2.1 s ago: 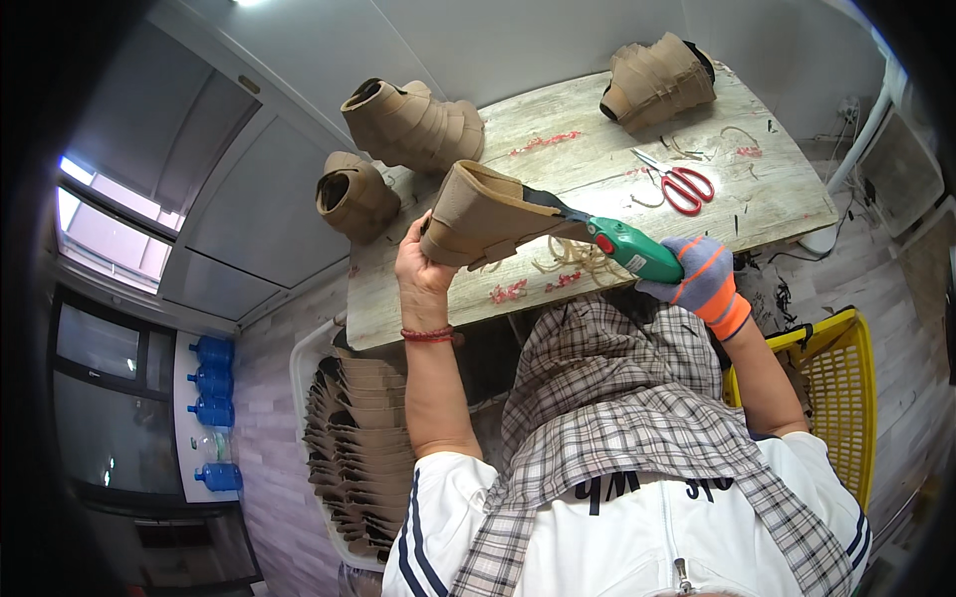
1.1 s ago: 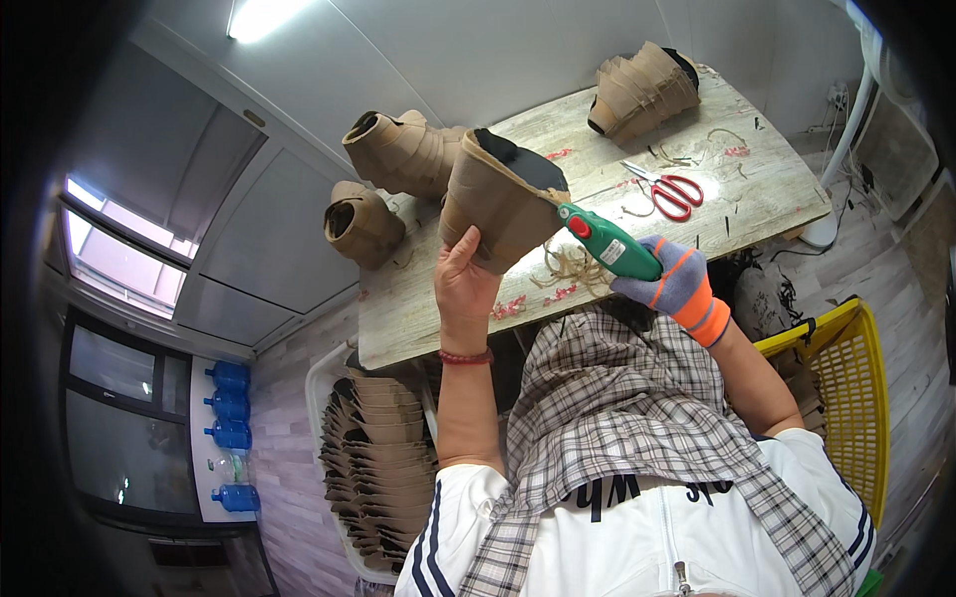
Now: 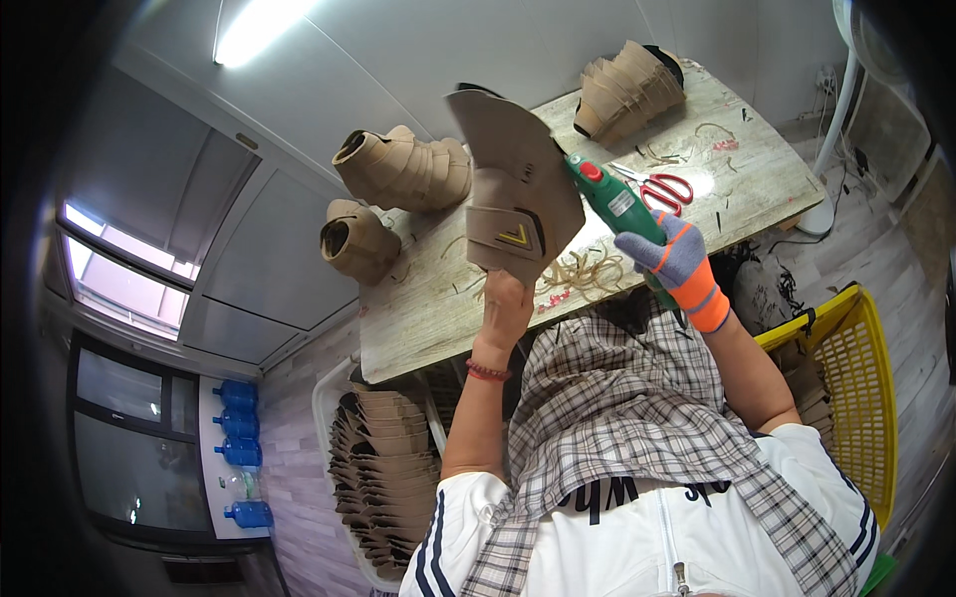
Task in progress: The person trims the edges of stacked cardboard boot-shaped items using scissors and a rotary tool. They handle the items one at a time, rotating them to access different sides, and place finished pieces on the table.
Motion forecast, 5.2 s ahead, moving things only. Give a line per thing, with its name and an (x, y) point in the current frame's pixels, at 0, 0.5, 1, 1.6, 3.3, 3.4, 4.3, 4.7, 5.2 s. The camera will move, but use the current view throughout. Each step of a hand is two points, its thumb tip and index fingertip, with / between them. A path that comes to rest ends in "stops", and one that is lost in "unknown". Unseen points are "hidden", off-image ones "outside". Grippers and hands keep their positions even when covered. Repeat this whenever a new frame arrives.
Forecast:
green electric cutter: (618, 207) (636, 242) (618, 255) (656, 221) (626, 239) (628, 237) (652, 218) (633, 254) (623, 260)
tan boot upper: (520, 191) (465, 238) (481, 233) (483, 115) (507, 153) stops
tan boot upper: hidden hidden hidden hidden (531, 200) (533, 199) (487, 214) (475, 237) (490, 234)
left hand: (532, 273)/(535, 258) (399, 241)/(409, 228) (423, 238)/(427, 229) (481, 144)/(474, 131) (541, 241)/(530, 221) (545, 244)/(535, 225) (449, 239)/(452, 214) (412, 236)/(425, 220) (432, 232)/(445, 218)
right hand: (616, 240)/(629, 239) (645, 274)/(662, 244) (631, 285)/(646, 255) (652, 259)/(671, 230) (624, 282)/(644, 264) (625, 279)/(643, 263) (652, 256)/(667, 235) (637, 288)/(658, 258) (628, 295)/(649, 263)

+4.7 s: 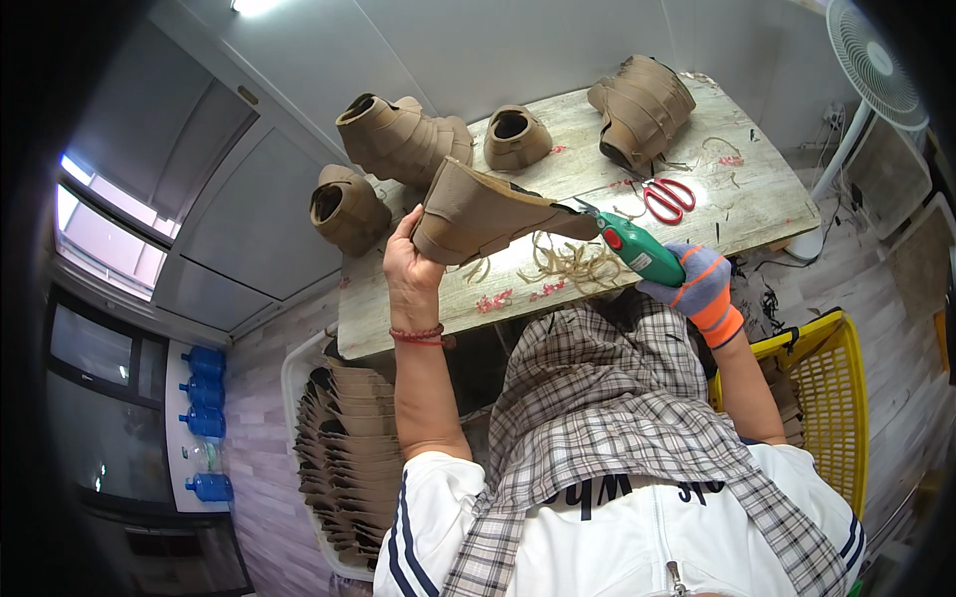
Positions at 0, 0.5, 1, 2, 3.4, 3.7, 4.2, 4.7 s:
green electric cutter: (639, 251) (630, 255) (622, 248) (673, 209) (647, 233) (613, 240) (614, 244) (610, 249)
tan boot upper: (481, 213) (496, 214) (497, 197) (507, 112) (513, 120) stops
tan boot upper: hidden hidden hidden hidden (452, 175) (424, 201) (451, 204) (479, 191)
left hand: (414, 206)/(431, 191) (435, 204)/(450, 191) (443, 196)/(456, 175) (494, 140)/(491, 116) (404, 177)/(409, 165) (353, 212)/(360, 194) (379, 212)/(390, 194) (408, 191)/(416, 177)
right hand: (640, 284)/(663, 258) (631, 290)/(655, 261) (620, 292)/(644, 255) (664, 244)/(678, 231) (642, 268)/(668, 246) (615, 274)/(640, 245) (617, 280)/(642, 255) (613, 284)/(642, 259)

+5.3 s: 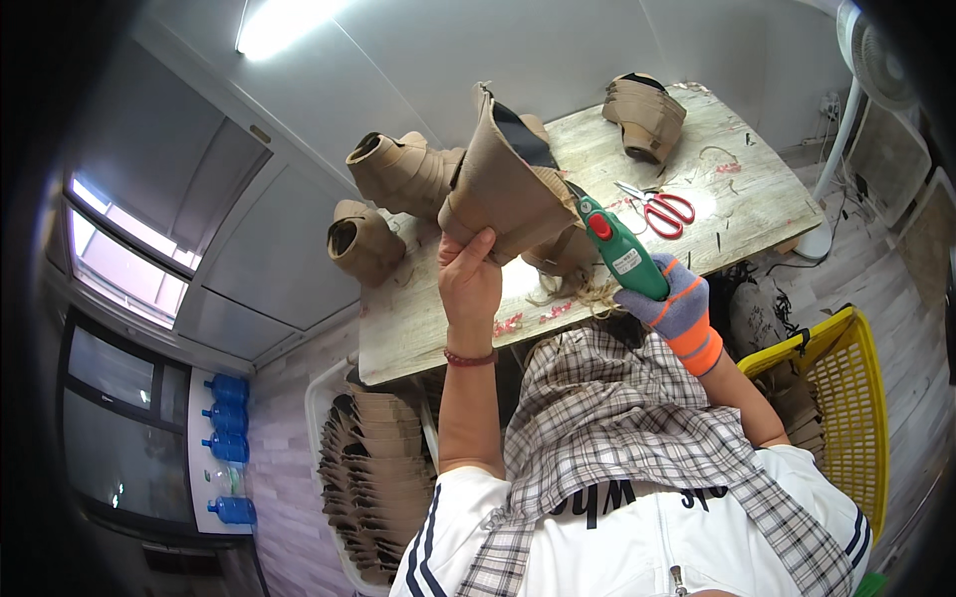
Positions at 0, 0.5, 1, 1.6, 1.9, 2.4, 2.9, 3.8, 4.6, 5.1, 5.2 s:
green electric cutter: (621, 252) (630, 231) (662, 201) (714, 198) (687, 216) (636, 265) (632, 266) (650, 244) (653, 228) (678, 224) (666, 238)
tan boot upper: (505, 184) (528, 160) (580, 172) (501, 139) stops
tan boot upper: (562, 249) (562, 249) (562, 249) (562, 249) (559, 212) (524, 207) (529, 212) (549, 211) (569, 205) (543, 223) (514, 228)
left hand: (486, 233)/(474, 197) (529, 243)/(526, 230) (560, 261)/(560, 251) (488, 170)/(463, 162) (555, 246)/(553, 242) (514, 234)/(508, 215) (531, 239)/(522, 221) (562, 257)/(557, 245) (590, 275)/(584, 263) (497, 222)/(508, 204) (437, 215)/(464, 199)
right hand: (613, 299)/(637, 267) (624, 269)/(643, 254) (657, 234)/(660, 231) (707, 223)/(710, 239) (679, 241)/(689, 248) (638, 299)/(659, 276) (634, 303)/(650, 280) (646, 279)/(662, 269) (651, 265)/(660, 262) (672, 258)/(688, 250) (664, 273)/(683, 254)

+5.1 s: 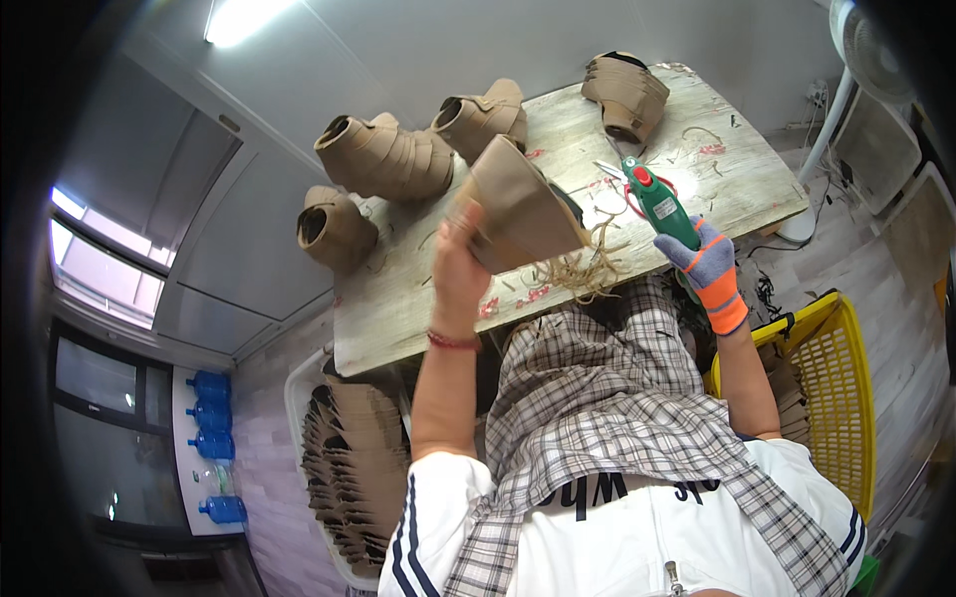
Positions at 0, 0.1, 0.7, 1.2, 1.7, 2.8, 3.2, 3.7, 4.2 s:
green electric cutter: (660, 206) (648, 220) (613, 253) (605, 250) (606, 229) (681, 206) (701, 211) (690, 211) (659, 212)
tan boot upper: (517, 207) (487, 213) (481, 219) (487, 211) (503, 183) (463, 107) (452, 110) stops
stack of tan boot uppers: (624, 96) (624, 96) (624, 96) (624, 96) (624, 96) (624, 96) (625, 95) (599, 109) (491, 125)
left hand: (468, 207)/(480, 187) (406, 202)/(434, 184) (423, 211)/(429, 204) (426, 202)/(445, 185) (491, 212)/(490, 186) (510, 111)/(493, 95) (635, 117)/(630, 122) (594, 142)/(590, 132) (432, 164)/(439, 145)
right hand: (654, 242)/(671, 233) (646, 257)/(666, 237) (619, 288)/(641, 261) (612, 286)/(630, 252) (606, 272)/(622, 245) (671, 231)/(685, 226) (688, 237)/(702, 235) (679, 238)/(691, 235) (655, 247)/(671, 233)

